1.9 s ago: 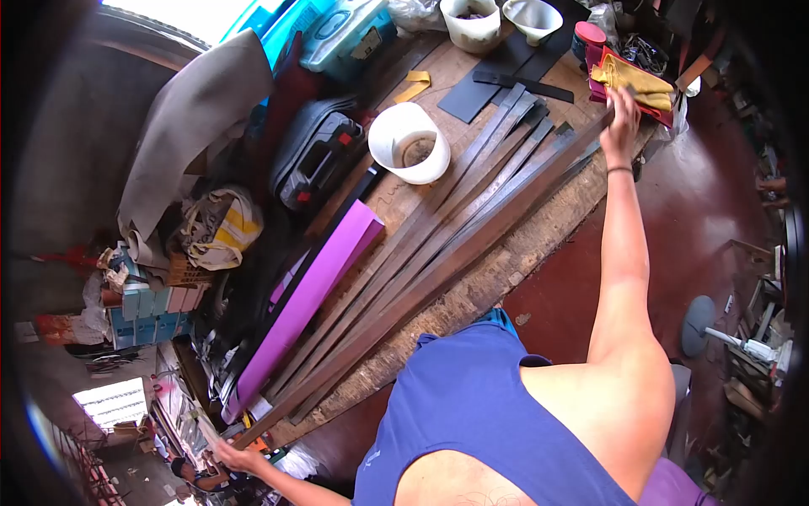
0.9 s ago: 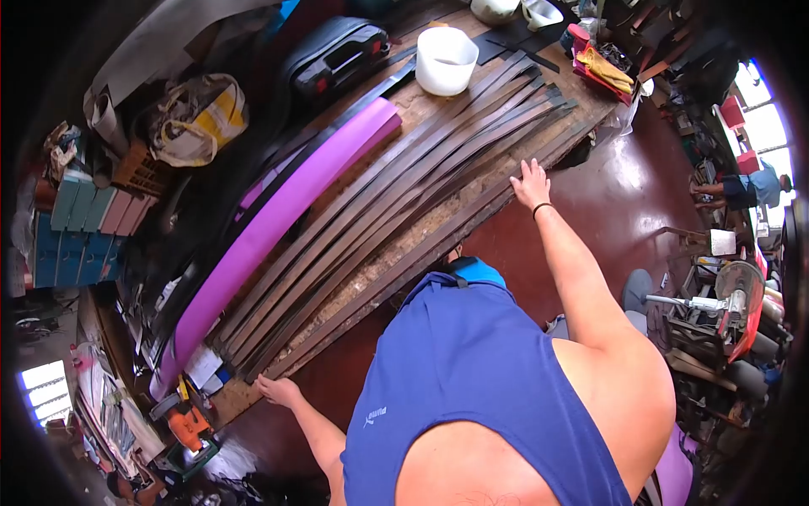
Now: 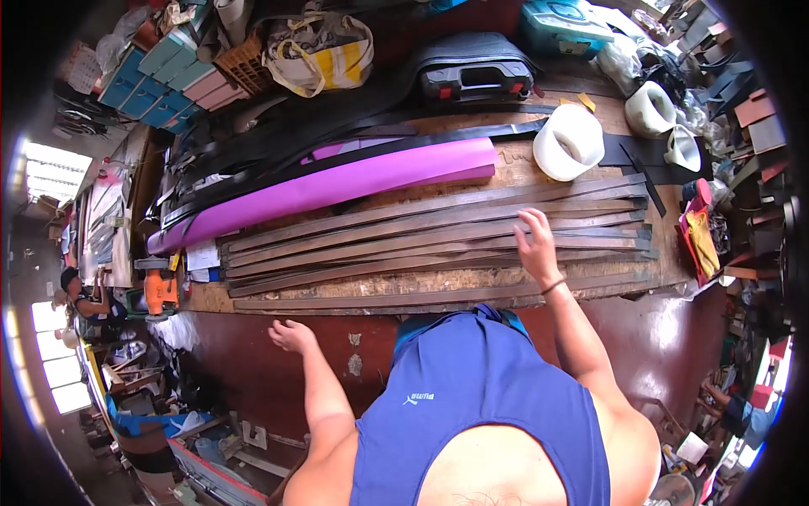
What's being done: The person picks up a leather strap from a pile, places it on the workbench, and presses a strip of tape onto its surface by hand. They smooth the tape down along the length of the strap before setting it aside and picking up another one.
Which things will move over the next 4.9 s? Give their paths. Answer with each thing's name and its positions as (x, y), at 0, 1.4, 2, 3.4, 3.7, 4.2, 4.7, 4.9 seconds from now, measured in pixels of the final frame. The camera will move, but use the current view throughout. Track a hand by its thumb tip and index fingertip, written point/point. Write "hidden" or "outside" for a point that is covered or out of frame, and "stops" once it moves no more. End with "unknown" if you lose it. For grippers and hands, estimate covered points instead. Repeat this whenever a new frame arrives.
long black strip: hidden (339, 101) (322, 200) (456, 267) (482, 264) stops
left hand: (286, 321)/(274, 321) (383, 324)/(398, 333) (288, 206)/(292, 196) (363, 286)/(328, 282) (377, 290)/(342, 287) (402, 285)/(380, 269) unknown
right hand: (516, 228)/(520, 214) (423, 31)/(420, 11) (557, 242)/(555, 206) (650, 254)/(650, 238) (655, 258)/(657, 240) (627, 243)/(626, 229) (536, 285)/(536, 267) (538, 285)/(540, 273)

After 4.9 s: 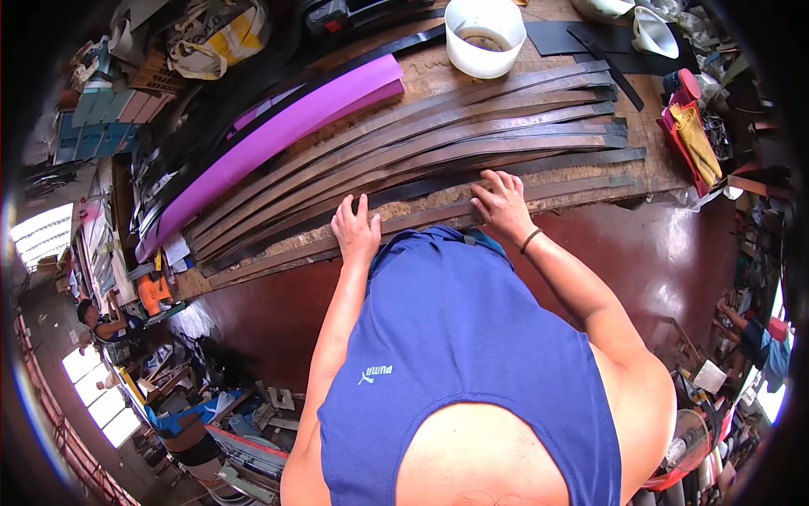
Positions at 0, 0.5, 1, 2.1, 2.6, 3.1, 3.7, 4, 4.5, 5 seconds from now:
long black strip: (413, 190) (413, 190) (413, 190) (413, 190) (413, 190) (306, 214) (302, 227) (298, 226) (299, 238) (301, 245)
left hand: (377, 217)/(363, 196) (374, 214)/(360, 195) (420, 229)/(415, 209) unknown
right hand: (476, 201)/(476, 187) (526, 172)/(530, 173) outside unknown

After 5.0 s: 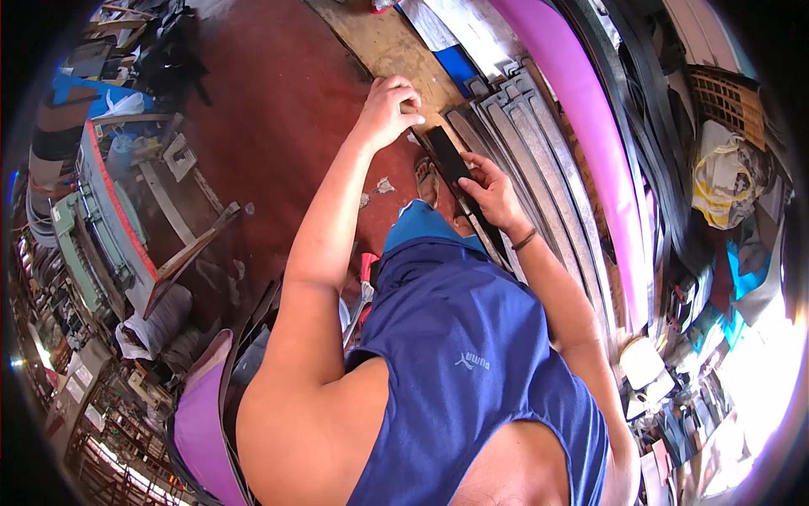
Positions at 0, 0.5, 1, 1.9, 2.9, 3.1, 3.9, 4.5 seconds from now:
left hand: (417, 119)/(414, 106) (418, 118)/(414, 105) (418, 118)/(413, 105) (419, 117)/(411, 105) (427, 132)/(413, 106) stops
right hand: (461, 182)/(460, 156) (460, 181)/(459, 157) (462, 181)/(459, 157) (460, 181)/(459, 159) (460, 180)/(460, 160) (459, 180)/(460, 160) (459, 178)/(461, 160) (472, 190)/(477, 165)

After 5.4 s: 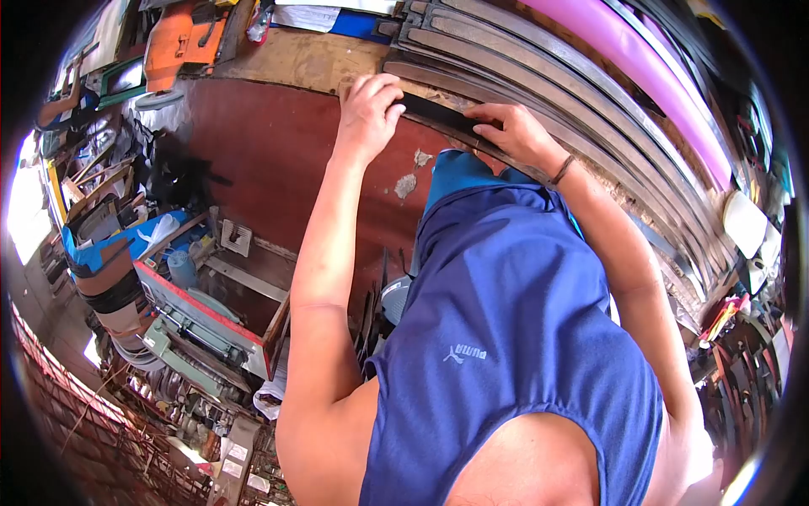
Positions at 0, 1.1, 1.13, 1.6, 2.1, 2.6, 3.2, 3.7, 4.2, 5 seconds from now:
long black strip: (546, 171) (554, 173) (554, 173) (553, 172) (568, 181) (597, 193) (594, 192) (592, 195) (582, 192) (592, 200)
left hand: (402, 108)/(400, 98) (432, 122)/(437, 116) (436, 123)/(439, 118) (436, 145)/(424, 102) (432, 113)/(397, 98) (448, 115)/(395, 96) (450, 117)/(393, 95) (459, 122)/(422, 90) (486, 148)/(489, 138) (503, 154)/(508, 149)
right hand: (480, 128)/(468, 114) (480, 128)/(471, 116) (480, 128)/(471, 116) (479, 127)/(472, 114) (488, 139)/(477, 109) (539, 161)/(520, 135) (534, 156)/(517, 137) (534, 157)/(518, 139) (535, 158)/(519, 141) (569, 187)/(563, 160)

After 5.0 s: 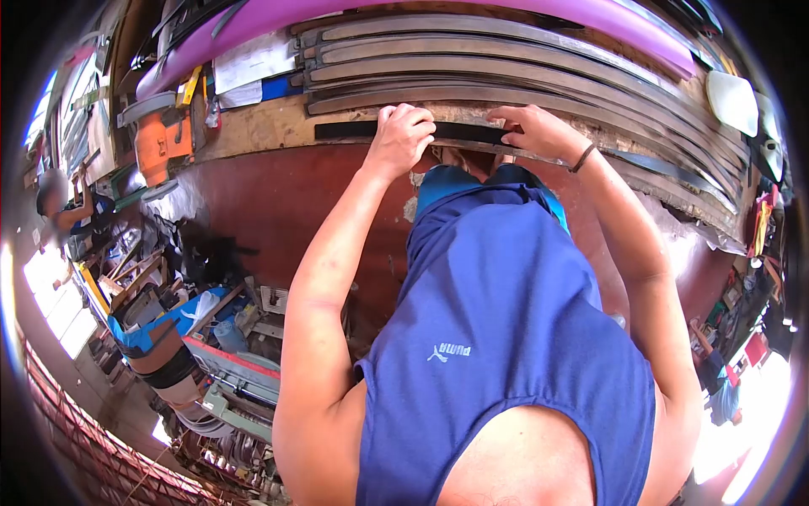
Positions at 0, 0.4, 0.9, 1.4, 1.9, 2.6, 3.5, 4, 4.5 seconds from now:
long black strip: (537, 142) (540, 142) (540, 144) (539, 143) (533, 141) (559, 147) (561, 149) (562, 148) (572, 150)
left hand: (431, 139)/(432, 132) (445, 140)/(444, 134) (463, 142)/(463, 136) (474, 147)/(477, 137) (476, 181)/(472, 141) (486, 144)/(486, 137) (506, 148)/(507, 142) (521, 150)/(522, 143) (526, 150)/(528, 144)
right hand: (506, 140)/(490, 118) (508, 137)/(493, 120) (507, 137)/(495, 123) (507, 136)/(494, 124) (507, 135)/(495, 124) (514, 140)/(499, 119) (552, 149)/(536, 133) (549, 147)/(533, 129) (582, 153)/(567, 128)

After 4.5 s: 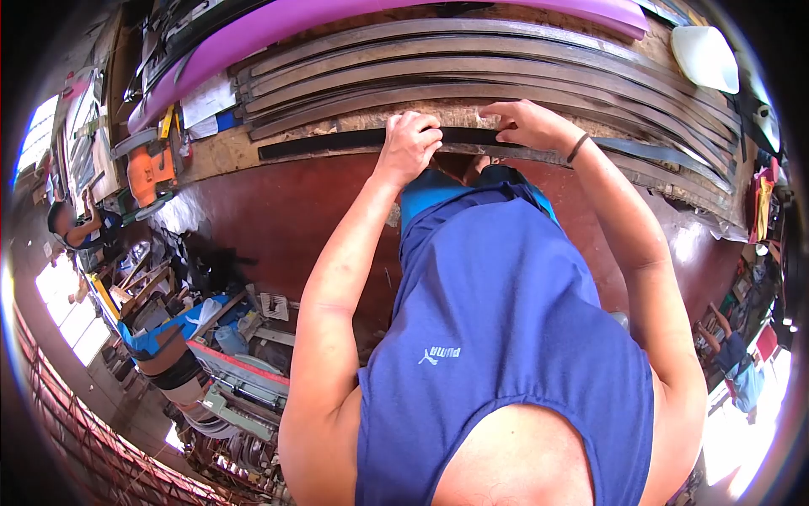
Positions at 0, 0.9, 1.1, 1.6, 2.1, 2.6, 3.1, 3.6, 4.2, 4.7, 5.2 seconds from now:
long black strip: (489, 137) (500, 139) (500, 138) (503, 138) (498, 137) (545, 142) (566, 146) (566, 149) (566, 148) (575, 150) (578, 151)
left hand: (439, 145)/(438, 138) (458, 146)/(458, 140) (462, 146)/(461, 140) (487, 158)/(488, 139) (357, 156)/(320, 142) (462, 127)/(393, 128) (461, 128)/(392, 129) (472, 131)/(431, 121) (519, 150)/(520, 140) (558, 167)/(556, 144) (467, 148)/(442, 126)
right hand: (501, 137)/(482, 114) (510, 138)/(498, 129) (510, 137)/(498, 129) (508, 134)/(498, 126) (508, 131)/(497, 124) (513, 142)/(497, 124) (567, 149)/(548, 133) stops

